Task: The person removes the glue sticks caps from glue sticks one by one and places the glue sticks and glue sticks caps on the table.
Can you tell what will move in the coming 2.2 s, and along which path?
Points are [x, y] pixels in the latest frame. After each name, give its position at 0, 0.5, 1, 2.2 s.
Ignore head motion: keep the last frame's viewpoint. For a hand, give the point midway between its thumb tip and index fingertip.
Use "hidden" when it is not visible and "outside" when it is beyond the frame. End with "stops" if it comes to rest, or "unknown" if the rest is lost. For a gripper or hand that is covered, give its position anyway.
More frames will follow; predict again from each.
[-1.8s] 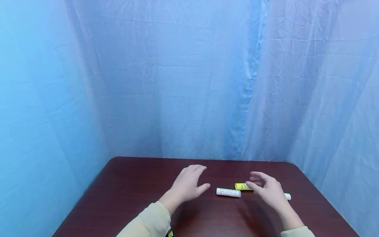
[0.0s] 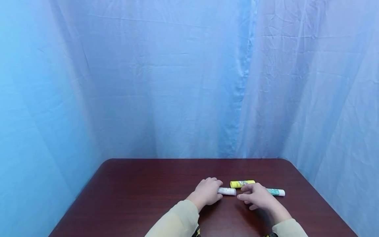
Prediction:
white glue stick: [224, 192] [224, 191] [224, 191] [216, 177]
clear plastic cap: [233, 192] [233, 191] [233, 192] [226, 178]
left hand: [223, 190] [220, 192] [220, 192] [213, 178]
right hand: [240, 193] [239, 194] [240, 193] [234, 178]

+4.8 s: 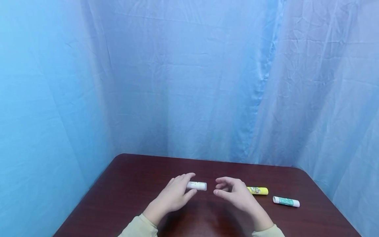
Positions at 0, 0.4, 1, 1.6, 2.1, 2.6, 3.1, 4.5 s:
white glue stick: [194, 185] [195, 187] [195, 188] [197, 189] [199, 192] [201, 196] [202, 198] [200, 200]
clear plastic cap: [204, 186] [204, 188] [203, 188] [205, 189] [209, 192] [211, 197] [210, 199] [208, 202]
left hand: [196, 182] [197, 188] [197, 189] [198, 190] [201, 193] [203, 198] [203, 200] [199, 205]
right hand: [215, 186] [214, 187] [213, 185] [210, 187] [206, 192] [207, 199] [209, 204] [208, 208]

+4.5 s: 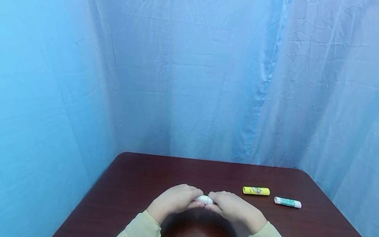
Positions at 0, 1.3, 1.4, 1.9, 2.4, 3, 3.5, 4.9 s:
white glue stick: [202, 199] [188, 186] stops
clear plastic cap: [211, 201] [232, 190] [232, 190] [234, 192] [233, 188] [235, 185] [234, 182] [223, 174]
left hand: [202, 204] [187, 190] stops
right hand: [210, 207] [229, 197] [230, 197] [231, 199] [231, 194] [229, 184] [230, 176] [222, 174]

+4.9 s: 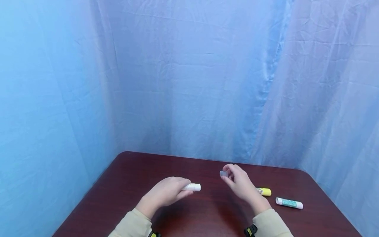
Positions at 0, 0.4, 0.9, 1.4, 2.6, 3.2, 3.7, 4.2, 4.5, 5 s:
white glue stick: [190, 187] [190, 188] [190, 189] [190, 189] [189, 188] [189, 183] [189, 184] [189, 184] [190, 183] [194, 177]
clear plastic cap: [224, 174] [221, 174] [218, 177] [216, 180] [213, 183] stops
left hand: [191, 190] [191, 191] [191, 191] [191, 192] [190, 192] [192, 184] [192, 185] [192, 186] [193, 184] [197, 178]
right hand: [223, 174] [221, 174] [219, 178] [217, 180] [213, 183] [213, 177] [219, 179] [222, 182] [223, 182] [225, 177]

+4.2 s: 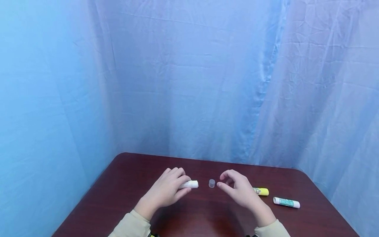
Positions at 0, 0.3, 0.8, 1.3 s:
white glue stick: [188, 184] [189, 183] [193, 177] [196, 172]
left hand: [191, 186] [191, 184] [196, 178] [200, 173]
right hand: [220, 182] [221, 182] [224, 177] [224, 172]

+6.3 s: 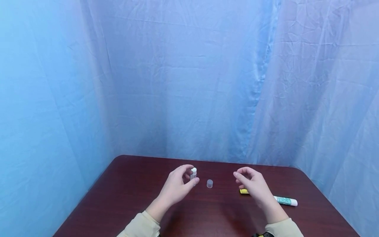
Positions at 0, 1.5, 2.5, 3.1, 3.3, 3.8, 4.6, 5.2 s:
yellow glue stick: [246, 192] [246, 192] [252, 191] [252, 192] [251, 194] [252, 195] [252, 196] [255, 198]
left hand: [197, 173] [211, 185] [217, 196] [219, 198] [219, 199] [218, 198] [220, 199] [223, 200]
right hand: [236, 173] [254, 180] [250, 187] [249, 188] [248, 190] [251, 188] [253, 195] [252, 199]

